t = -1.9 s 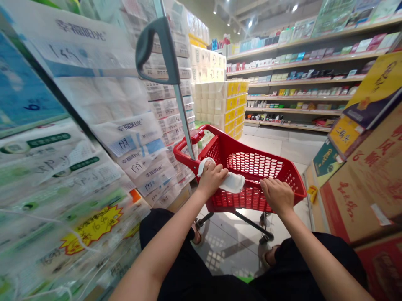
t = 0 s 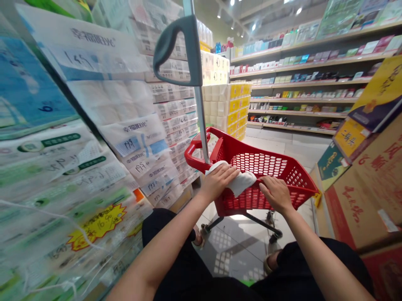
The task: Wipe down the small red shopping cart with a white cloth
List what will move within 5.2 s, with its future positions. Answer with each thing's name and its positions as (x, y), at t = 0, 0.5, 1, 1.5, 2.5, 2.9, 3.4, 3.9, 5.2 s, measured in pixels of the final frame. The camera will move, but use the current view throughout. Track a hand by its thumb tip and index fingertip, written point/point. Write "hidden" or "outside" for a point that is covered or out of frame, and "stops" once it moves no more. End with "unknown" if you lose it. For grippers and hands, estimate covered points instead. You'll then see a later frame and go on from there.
small red shopping cart: (250, 175) (251, 176) (248, 173) (245, 172) (245, 173) (242, 172) (243, 173) (247, 173) (232, 172)
white cloth: (236, 179) (227, 180) (235, 182) (231, 180) (238, 189) (279, 197) (246, 189) (251, 193) (241, 203)
left hand: (230, 180)/(241, 172) (217, 180)/(228, 172) (228, 181)/(239, 173) (223, 183)/(233, 170) (227, 175)/(230, 163) (230, 174)/(229, 174) (233, 173)/(229, 174) (236, 176)/(232, 176) (227, 179)/(228, 179)
right hand: (261, 185)/(259, 183) (263, 183)/(262, 183) (258, 184)/(258, 182) (250, 185)/(251, 178) (234, 178)/(234, 177) (281, 192)/(284, 192) (245, 181)/(249, 182) (250, 184)/(255, 187) (241, 196)/(242, 194)

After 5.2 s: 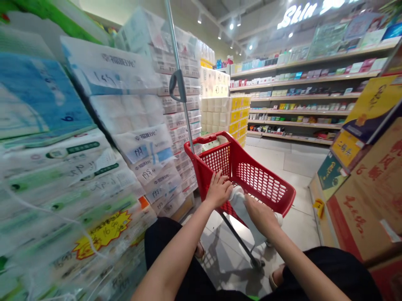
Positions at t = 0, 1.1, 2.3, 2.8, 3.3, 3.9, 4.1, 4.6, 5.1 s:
small red shopping cart: (237, 180) (237, 185) (236, 186) (234, 189) (232, 188) (230, 186) (231, 186) (231, 183) (229, 183)
white cloth: (246, 211) (252, 220) (248, 220) (251, 225) (273, 215) (266, 229) (270, 217) (260, 223) (245, 209)
left hand: (233, 187)/(233, 187) (236, 194)/(234, 193) (238, 199)/(240, 203) (237, 199)/(239, 204) (237, 199)/(239, 204) (235, 201)/(237, 206) (236, 200)/(238, 205) (237, 197)/(239, 202) (238, 196)/(243, 193)
right hand: (247, 204)/(247, 202) (252, 218)/(256, 215) (252, 221)/(250, 216) (256, 227)/(253, 222) (276, 216)/(271, 211) (266, 230)/(258, 221) (284, 220)/(275, 209) (259, 234)/(258, 218) (246, 210)/(243, 197)

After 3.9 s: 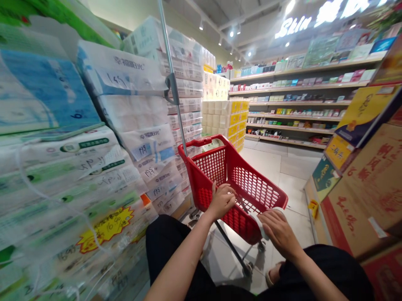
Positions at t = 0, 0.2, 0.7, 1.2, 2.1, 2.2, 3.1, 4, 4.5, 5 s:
white cloth: (264, 223) (268, 213) (258, 217) (244, 205) (249, 209) (245, 207) (245, 204) (265, 211) (251, 205) (259, 213)
left hand: (235, 197)/(237, 202) (236, 196)/(238, 201) (237, 194)/(239, 199) (238, 193)/(243, 190) (240, 193)/(246, 188) (240, 193)/(246, 187) (240, 193)/(244, 189) (243, 197)/(242, 198) stops
right hand: (264, 224)/(256, 216) (280, 216)/(272, 206) (258, 228)/(257, 214) (245, 206)/(242, 194) (252, 209)/(249, 209) (247, 204)/(243, 202) (248, 202)/(246, 203) (267, 213)/(268, 219) (250, 198)/(249, 204) (261, 212)/(263, 218)

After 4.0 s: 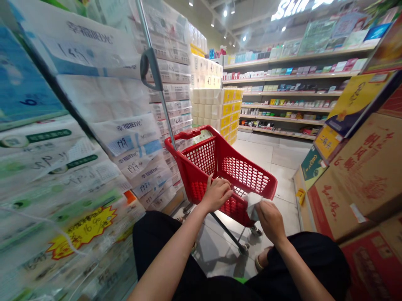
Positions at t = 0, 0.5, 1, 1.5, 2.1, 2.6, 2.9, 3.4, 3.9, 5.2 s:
white cloth: (254, 205) (241, 199) (249, 207) (236, 196) (250, 202) (240, 189) (243, 187) (235, 181) (254, 186) (254, 187)
left hand: (232, 191)/(231, 192) (232, 190)/(231, 191) (232, 190)/(231, 192) (228, 187)/(231, 188) (232, 186)/(232, 188) (233, 177)/(229, 176) (226, 178)/(221, 175) (226, 179)/(224, 178) (230, 178)/(227, 178) (231, 182)/(228, 177)
right hand: (256, 207)/(257, 213) (240, 192)/(238, 198) (250, 207)/(252, 212) (235, 196)/(234, 196) (249, 202)/(252, 207) (239, 188)/(241, 190) (242, 185)/(244, 187) (233, 180)/(234, 182) (254, 186)/(256, 188) (253, 187)/(254, 187)

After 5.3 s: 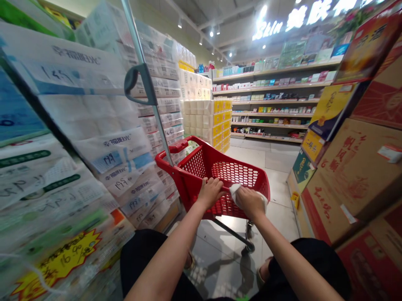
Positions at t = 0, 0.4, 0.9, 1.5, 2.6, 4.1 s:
white cloth: (239, 194) (242, 193) (232, 190) (263, 199) (252, 199) (258, 200)
right hand: (238, 192)/(239, 193) (240, 189)/(242, 195) (227, 187)/(230, 193) (262, 199)/(258, 199) (255, 200)/(255, 203) (259, 204)/(257, 198)

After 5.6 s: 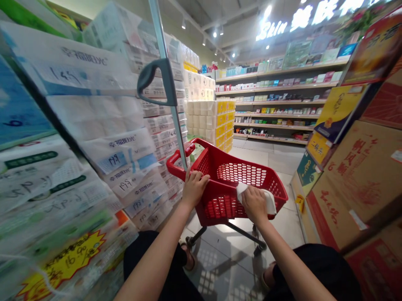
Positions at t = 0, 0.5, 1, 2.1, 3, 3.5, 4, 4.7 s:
small red shopping cart: (225, 182) (230, 185) (227, 183) (225, 183) (225, 183) (230, 186) (234, 186) (228, 180)
white cloth: (252, 197) (221, 186) (248, 194) (229, 195) (266, 201) (270, 204) (268, 208) (244, 211)
left hand: (209, 180)/(211, 177) (211, 183)/(214, 172) (212, 183)/(212, 178) (207, 180)/(207, 179) (208, 179)/(209, 178) (210, 180)/(211, 179) (211, 176)/(212, 173) (237, 201)/(241, 202)
right hand: (243, 192)/(243, 192) (212, 194)/(211, 180) (246, 203)/(244, 187) (229, 200)/(226, 187) (270, 205)/(275, 210) (274, 209)/(279, 214) (272, 213)/(276, 216) (245, 221)/(240, 215)

